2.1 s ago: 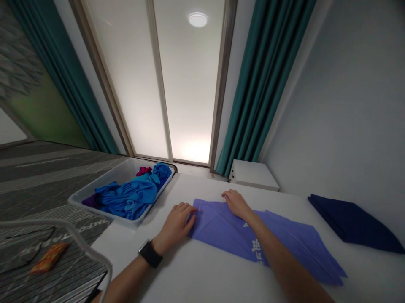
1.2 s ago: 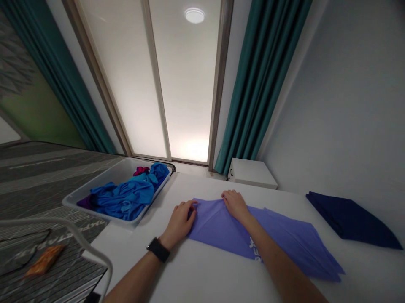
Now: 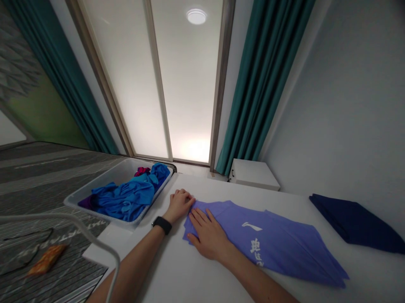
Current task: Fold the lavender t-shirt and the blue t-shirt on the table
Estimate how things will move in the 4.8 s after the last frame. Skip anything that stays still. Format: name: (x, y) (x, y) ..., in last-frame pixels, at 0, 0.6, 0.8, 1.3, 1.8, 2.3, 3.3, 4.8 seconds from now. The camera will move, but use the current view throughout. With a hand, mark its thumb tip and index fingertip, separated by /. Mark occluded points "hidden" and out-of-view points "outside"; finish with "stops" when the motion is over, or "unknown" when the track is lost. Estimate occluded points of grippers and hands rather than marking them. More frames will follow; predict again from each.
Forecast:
left hand: (194, 198)/(192, 202) (194, 198)/(192, 201) (190, 197)/(192, 198) (195, 203)/(198, 202) (197, 207)/(198, 208) (206, 225)/(208, 205) (190, 216)/(193, 204) (197, 203)/(199, 205)
right hand: (187, 233)/(189, 214) (182, 242)/(182, 221) (191, 227)/(188, 212) (223, 203)/(218, 199) (223, 199)/(221, 201) (222, 201)/(223, 202) (226, 201)/(223, 198) (209, 214)/(207, 205)

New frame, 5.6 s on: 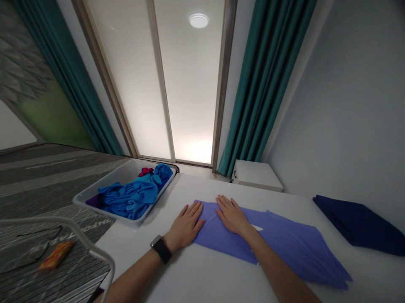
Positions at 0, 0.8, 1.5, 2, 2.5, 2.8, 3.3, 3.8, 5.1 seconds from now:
lavender t-shirt: (258, 237) (256, 236) (252, 235) (252, 234) (227, 231) (222, 230) (224, 231) (218, 227) (216, 226)
left hand: (202, 221)/(204, 206) (192, 223)/(199, 209) (221, 234)/(229, 216) (235, 234)/(236, 216) (212, 231)/(216, 213) (206, 230)/(212, 212) (224, 228)/(231, 216) (268, 221)/(273, 219) (273, 219)/(272, 218)
right hand: (218, 209)/(215, 199) (201, 222)/(203, 206) (240, 233)/(240, 216) (253, 238)/(252, 221) (230, 234)/(231, 217) (224, 234)/(227, 218) (256, 233)/(248, 217) (304, 246)/(290, 239) (291, 251)/(292, 261)

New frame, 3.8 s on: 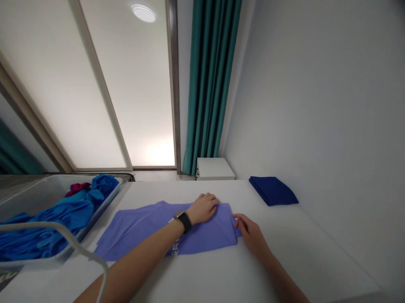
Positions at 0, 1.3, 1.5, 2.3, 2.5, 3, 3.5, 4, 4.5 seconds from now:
left hand: (216, 208)/(220, 205) (219, 205)/(220, 205) (217, 206)/(221, 202) (221, 250)/(216, 247) (221, 248)/(216, 248) (224, 209)/(224, 206) (225, 204)/(225, 206) (223, 204)/(223, 203) (221, 203)/(221, 202)
right hand: (239, 219)/(232, 218) (232, 227)/(234, 235) (234, 226)/(234, 232) (238, 242)/(238, 246) (239, 242)/(239, 246) (244, 239)/(234, 234) (242, 230)/(234, 222) (234, 231)/(227, 219) (232, 229)/(227, 218)

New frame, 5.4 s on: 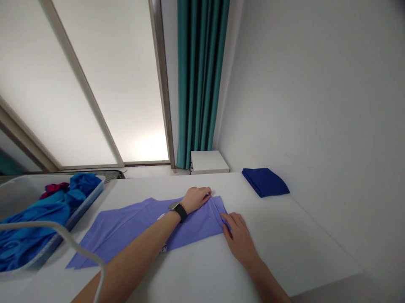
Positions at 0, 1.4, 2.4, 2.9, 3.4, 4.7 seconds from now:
lavender t-shirt: (157, 227) (169, 226) stops
left hand: (209, 196)/(210, 196) (143, 204)/(142, 205) (135, 204)/(137, 202) (121, 207)/(127, 207) (117, 207)/(120, 209) (124, 206)/(129, 207)
right hand: (226, 224)/(219, 217) (197, 195)/(198, 196) (199, 200)/(195, 193) (210, 196)/(207, 193) (213, 196)/(211, 197) (208, 196)/(203, 196)

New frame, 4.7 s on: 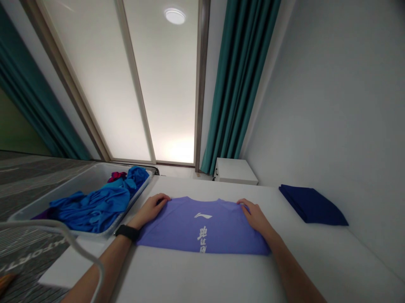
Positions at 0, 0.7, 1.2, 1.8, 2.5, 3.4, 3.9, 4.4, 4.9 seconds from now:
left hand: (168, 200)/(170, 202) (172, 198)/(176, 197) (156, 231)/(162, 227) (166, 228)/(166, 232) (171, 229)/(178, 223) (178, 203)/(181, 202) (170, 201)/(171, 204) (168, 203)/(170, 203) (166, 202)/(167, 203)
right hand: (242, 206)/(236, 205) (235, 203)/(229, 199) (250, 243)/(240, 237) (241, 234)/(239, 239) (231, 234)/(221, 226) (224, 206)/(219, 205) (242, 206)/(242, 213) (244, 205)/(245, 212) (244, 205)/(247, 214)

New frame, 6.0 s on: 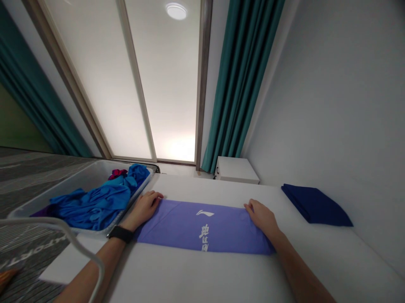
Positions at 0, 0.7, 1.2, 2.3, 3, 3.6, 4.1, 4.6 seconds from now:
left hand: (160, 197)/(163, 198) (206, 227)/(206, 209) (207, 227)/(206, 209) (194, 220)/(194, 204) (168, 211)/(169, 199) (183, 225)/(192, 209) (188, 230)/(195, 211) (204, 227)/(204, 211)
right hand: (247, 204)/(249, 210) (213, 224)/(218, 207) (229, 222)/(236, 207) (243, 221)/(249, 209) (243, 220)/(248, 207) (232, 223)/(236, 209) (234, 218)/(235, 204) (206, 219)/(207, 204)

